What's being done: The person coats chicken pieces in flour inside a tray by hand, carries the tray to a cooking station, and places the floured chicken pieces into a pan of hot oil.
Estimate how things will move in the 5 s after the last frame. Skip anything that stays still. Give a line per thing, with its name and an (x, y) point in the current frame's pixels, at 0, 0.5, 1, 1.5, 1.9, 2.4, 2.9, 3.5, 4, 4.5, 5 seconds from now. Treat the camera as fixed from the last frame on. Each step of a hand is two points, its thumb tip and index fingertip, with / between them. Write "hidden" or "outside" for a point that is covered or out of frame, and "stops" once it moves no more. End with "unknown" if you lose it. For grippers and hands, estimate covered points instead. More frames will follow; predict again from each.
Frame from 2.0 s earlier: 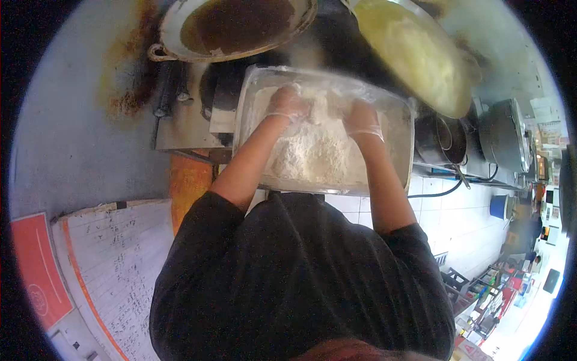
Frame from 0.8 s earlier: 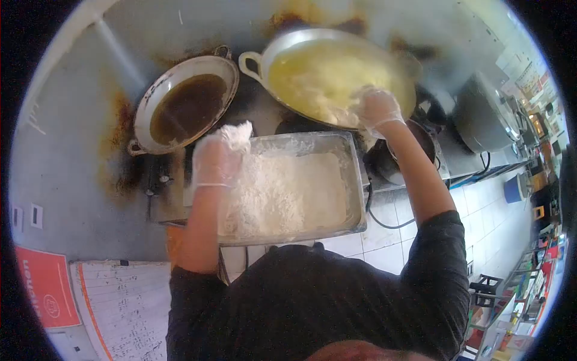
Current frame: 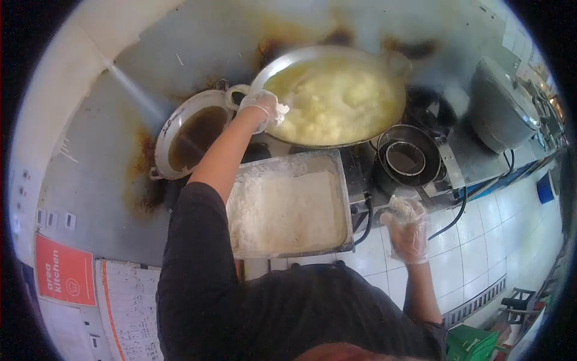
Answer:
left hand: (276, 110)/(268, 105) (248, 197)/(242, 189) (251, 235)/(244, 221) (244, 223)/(236, 217) (244, 217)/(239, 213) (245, 240)/(249, 232) (242, 241)/(249, 235) (247, 226)/(246, 218) (243, 196)/(248, 194) (257, 191)/(263, 190) (250, 192)/(252, 191)
right hand: (389, 217)/(395, 204) (303, 239)/(307, 222) (267, 238)/(276, 221) (255, 216)/(258, 208) (251, 201)/(254, 196) (265, 211)/(273, 195) (250, 212)/(258, 196) (255, 203)/(262, 194) (250, 204)/(258, 197) (262, 199)/(269, 194) (259, 198)/(266, 187)

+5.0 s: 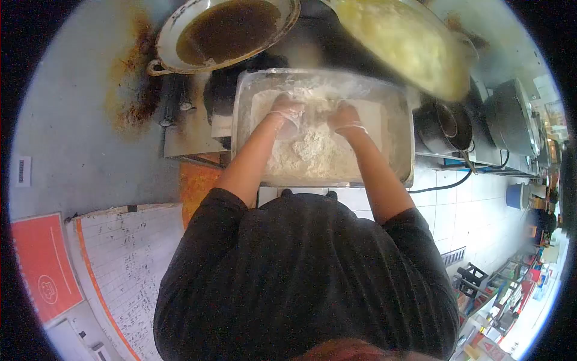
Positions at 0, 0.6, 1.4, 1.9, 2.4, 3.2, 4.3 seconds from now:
floured chicken piece: hidden hidden (334, 111) (429, 56) hidden hidden hidden
floured chicken piece: hidden hidden (310, 101) (302, 114) (366, 35) hidden hidden
left hand: (302, 104)/(302, 103) (289, 112)/(289, 112) (316, 110)/(312, 108) (303, 111)/(296, 112) (376, 37)/(368, 22) (408, 22)/(399, 10) (277, 139)/(271, 131)
right hand: (325, 114)/(331, 103) (329, 126)/(333, 122) (334, 110)/(344, 108) (438, 54)/(436, 48) (458, 84)/(458, 73) (454, 165)/(461, 151) (311, 113)/(309, 107)

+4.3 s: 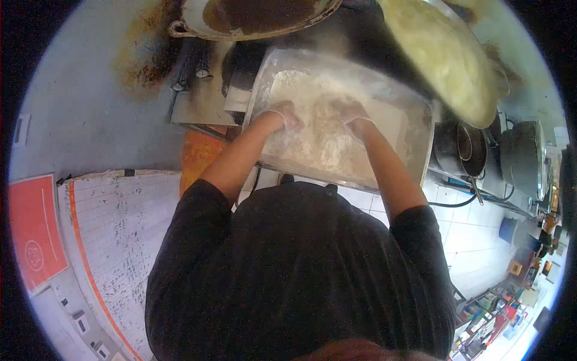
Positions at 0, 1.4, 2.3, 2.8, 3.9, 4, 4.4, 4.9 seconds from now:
floured chicken piece: hidden hidden (351, 115) (366, 114) hidden hidden hidden hidden
floured chicken piece: hidden hidden (324, 95) (330, 97) (407, 34) (438, 31) (438, 27) hidden
left hand: (294, 124)/(289, 114) (323, 121)/(317, 105) (332, 109)/(325, 100) (336, 112)/(328, 102) (409, 35)/(406, 19) (443, 21)/(437, 4) (442, 22)/(432, 8) (457, 31)/(448, 20)
right hand: (335, 105)/(333, 98) (350, 118)/(363, 112) (346, 119)/(355, 119) (358, 118)/(367, 112) (500, 145)/(505, 130) (486, 169)/(494, 154) (462, 207)/(469, 195) (442, 229)/(444, 219)

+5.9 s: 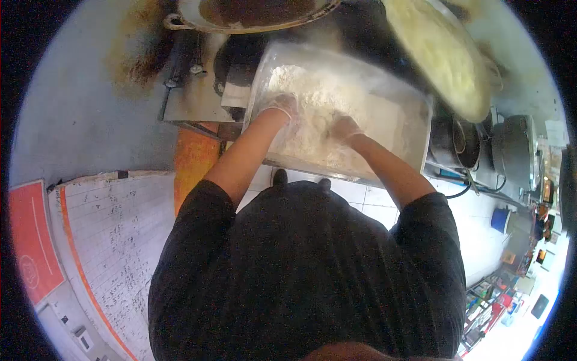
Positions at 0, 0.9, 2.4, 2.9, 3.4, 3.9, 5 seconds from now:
floured chicken piece: hidden hidden (345, 131) (425, 108) hidden hidden hidden
left hand: (292, 116)/(289, 108) (295, 107)/(291, 102) (313, 110)/(320, 104) (316, 118)/(315, 108) (314, 117)/(312, 111) (302, 127)/(295, 108) (324, 104)/(323, 100)
right hand: (322, 132)/(329, 118) (321, 102)/(324, 96) (340, 139)/(346, 134) (422, 112)/(426, 109) (457, 98)/(466, 97) (355, 174)/(361, 164) (325, 126)/(329, 115)

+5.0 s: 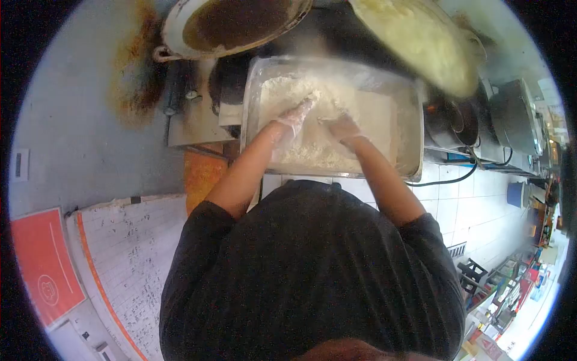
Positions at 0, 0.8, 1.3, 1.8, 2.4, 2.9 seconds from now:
left hand: (310, 108)/(310, 105) (327, 96)/(336, 102) (318, 110)/(321, 102) (318, 93)/(320, 96) (318, 102)/(334, 112) (252, 117)/(235, 111)
right hand: (316, 129)/(319, 118) (322, 110)/(313, 105) (330, 135)/(322, 114) (353, 94)/(333, 101) (329, 101)/(318, 103) (406, 144)/(416, 138)

